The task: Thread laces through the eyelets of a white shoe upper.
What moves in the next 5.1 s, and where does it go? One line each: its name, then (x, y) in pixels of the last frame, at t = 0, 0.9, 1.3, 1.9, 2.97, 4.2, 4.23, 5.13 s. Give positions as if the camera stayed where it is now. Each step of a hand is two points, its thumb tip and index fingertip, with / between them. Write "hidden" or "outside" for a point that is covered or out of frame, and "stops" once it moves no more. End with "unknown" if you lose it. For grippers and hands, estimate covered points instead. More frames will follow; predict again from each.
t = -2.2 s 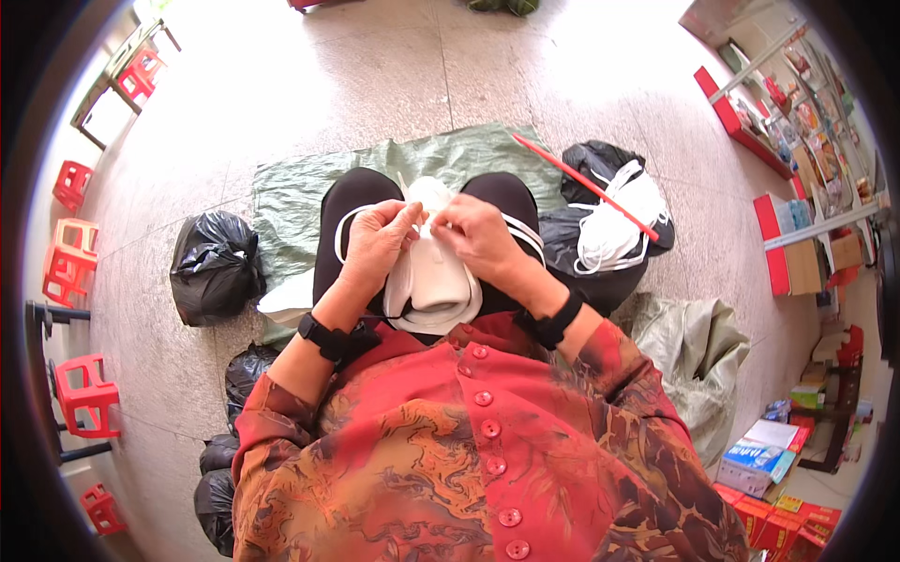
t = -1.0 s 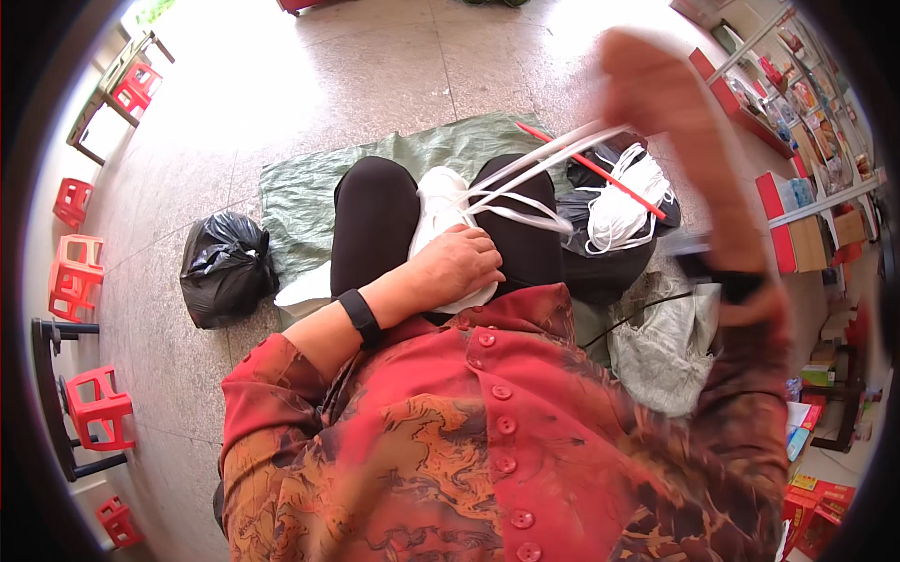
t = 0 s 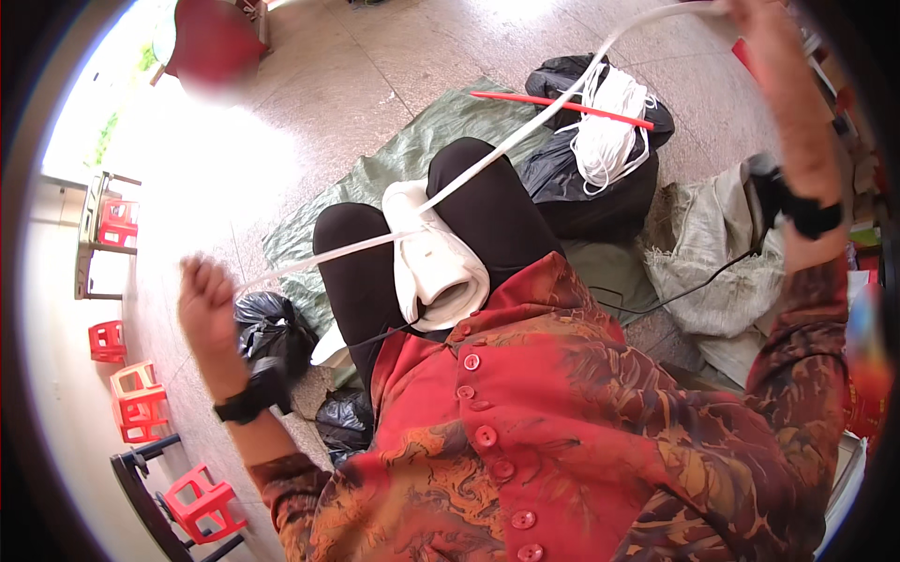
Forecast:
white shoelace: (439, 200) (409, 238) (407, 240) (415, 233) (421, 221) (438, 239) (435, 239) (445, 234)
left hand: (191, 264)/(196, 282) (382, 261)/(382, 253) (379, 254)/(379, 251) (396, 257)/(394, 258) (404, 257)/(406, 253) (329, 265)/(345, 270) (352, 257)/(361, 254) (407, 215)/(409, 226)

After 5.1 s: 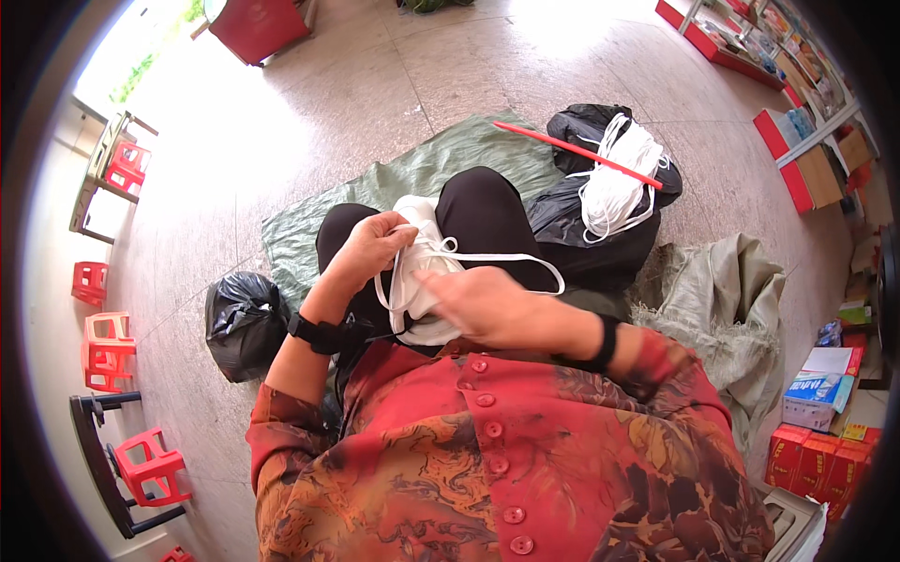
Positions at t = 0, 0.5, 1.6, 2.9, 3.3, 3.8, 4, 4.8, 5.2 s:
white shoe upper: (426, 267) (428, 295) (430, 276) (423, 276) (426, 275) (427, 275) (427, 273) (423, 245) (431, 275)
white shoelace: (450, 253) (347, 290) (412, 260) (414, 259) (412, 260) (422, 252) (420, 249) (440, 245) (446, 251)
left hand: (417, 226)/(416, 236) (425, 228)/(429, 218) (241, 264)/(252, 280) (394, 279)/(395, 276) (389, 274)/(385, 272) (390, 289)/(389, 271) (388, 284)/(391, 269) (464, 299)/(471, 292) (399, 269)/(394, 272)
right hand: (443, 306)/(430, 283) (333, 246)/(356, 229) (449, 259)/(453, 257) (441, 261)/(445, 258) (444, 265)/(441, 256) (457, 267)/(458, 259) (458, 263)/(451, 255) (483, 188)/(477, 193) (484, 208)/(479, 216)

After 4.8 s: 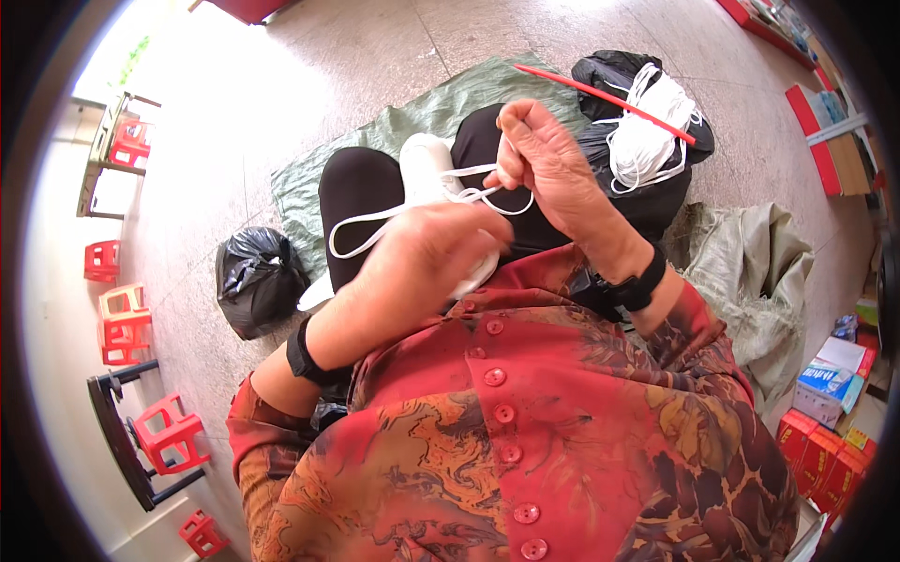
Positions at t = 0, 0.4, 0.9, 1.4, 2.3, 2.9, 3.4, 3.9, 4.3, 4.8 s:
white shoe upper: (433, 190) (445, 223) (446, 221) (450, 237) (432, 225) (435, 221) (433, 223) (438, 220) stops
white shoelace: (453, 190) (461, 197) (462, 195) (466, 179) (398, 203) (442, 208) (416, 210) (445, 200) (465, 204) (458, 200)
left hand: (480, 250)/(489, 243) (409, 217)/(403, 220) (414, 223)/(415, 213) (438, 217)/(442, 201) (329, 147)/(318, 147) (428, 240)/(412, 221) (375, 197)/(376, 202) (267, 259)/(273, 269) (417, 219)/(405, 208) (430, 198)/(426, 195)
right hand: (502, 125)/(495, 131) (503, 150)/(498, 158) (500, 160)/(492, 164) (465, 211)/(470, 205) (451, 216)/(448, 212) (449, 208)/(443, 187) (441, 213)/(441, 195) (648, 115)/(646, 129) (676, 127)/(672, 143) (609, 203)/(620, 213)

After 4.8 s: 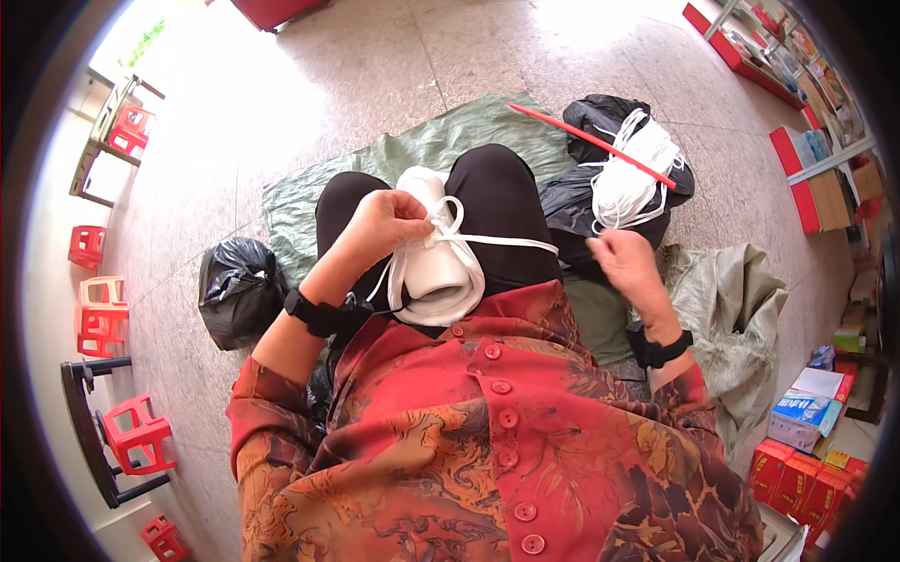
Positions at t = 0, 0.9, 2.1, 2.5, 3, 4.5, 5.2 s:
white shoe upper: (435, 253) (424, 227) (424, 251) stops
white shoelace: (450, 232) (439, 231) (407, 257) (429, 245) (426, 237) (419, 244) (425, 248)
left hand: (425, 227)/(420, 224) (427, 198)/(427, 190) (320, 267)/(303, 241) (410, 284)/(410, 264) (310, 265)/(308, 258) (382, 259)/(387, 250) (389, 259)/(397, 256)
right hand: (591, 243)/(601, 252) (378, 286)/(390, 277) (448, 239)/(453, 238) (479, 242)/(464, 241) (523, 153)/(515, 184) (445, 236)/(448, 232) (455, 246)/(459, 243)

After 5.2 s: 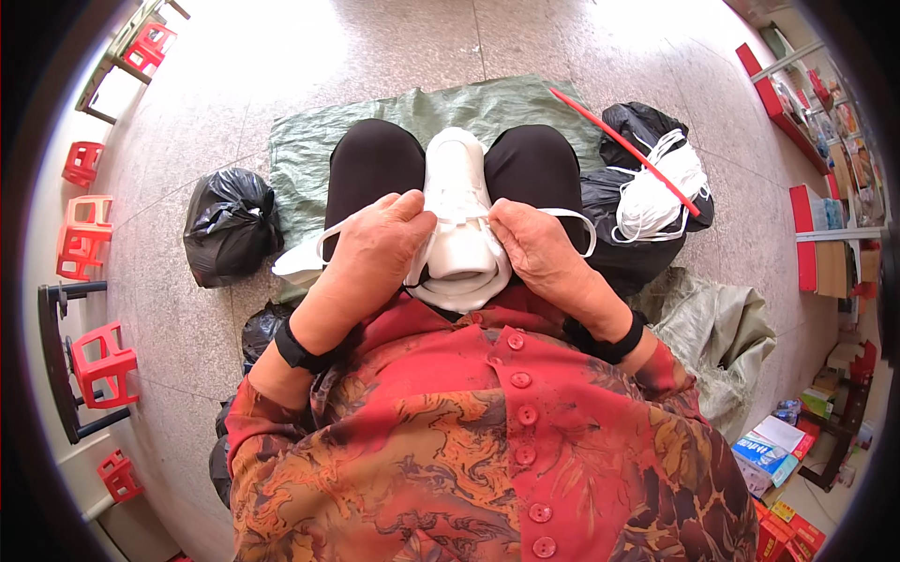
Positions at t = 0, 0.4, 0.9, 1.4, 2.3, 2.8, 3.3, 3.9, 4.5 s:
white shoe upper: (458, 225) (459, 224) (462, 224) (504, 256) (467, 224) (468, 227) (478, 227) stops
white shoelace: (460, 219) (459, 215) (457, 214) (524, 257) (514, 228) (502, 213) (495, 205) (529, 219) (453, 223)
left hand: (417, 224)/(428, 222) (422, 246)/(422, 223) (421, 237)/(430, 227) (485, 218)/(510, 207) (433, 204)/(424, 208) (464, 195)/(463, 184) (500, 180)/(490, 189) (390, 164)/(366, 210) (292, 196)/(296, 215)
right hand: (492, 224)/(496, 222) (493, 243)/(503, 223) (492, 241)/(485, 228) (483, 285)/(493, 278) (734, 250)/(716, 292) (553, 298)/(544, 273) (423, 292)/(434, 282) (754, 145)/(743, 156) (502, 233)/(504, 234)

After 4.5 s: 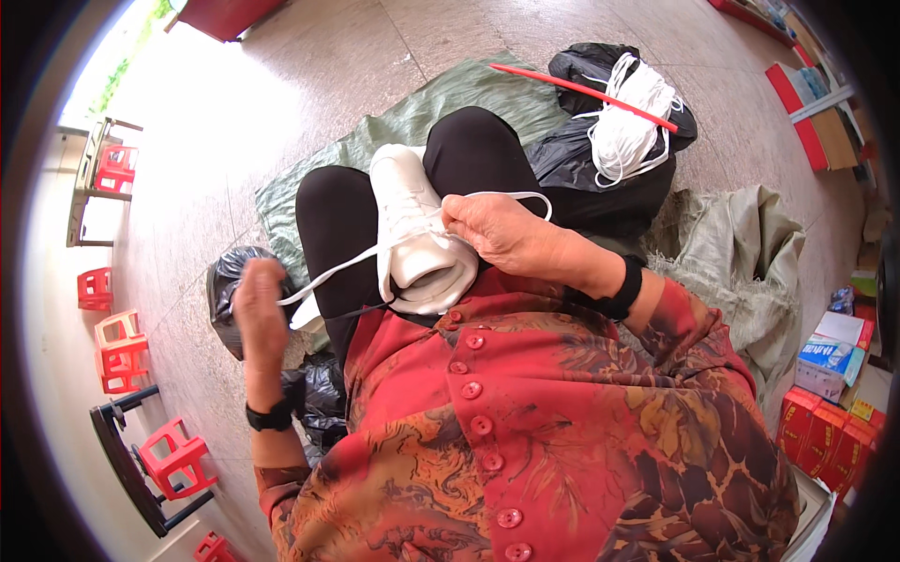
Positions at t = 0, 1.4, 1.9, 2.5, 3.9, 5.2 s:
white shoe upper: (419, 235) (395, 243) (402, 237) (405, 240) (419, 233) (422, 261)
white shoelace: (408, 236) (413, 228) (411, 226) (405, 220) (458, 245) (449, 215)
left hand: (267, 266)/(278, 279) (380, 272)/(383, 265) (392, 273)/(385, 256) (395, 268)/(398, 254) (389, 232)/(391, 233) (428, 230)/(440, 225)
right hand: (456, 227)/(458, 228) (450, 234)/(452, 233) (458, 242)/(452, 223) (444, 250)/(435, 246) (661, 181)/(638, 186) (340, 96)/(364, 126)

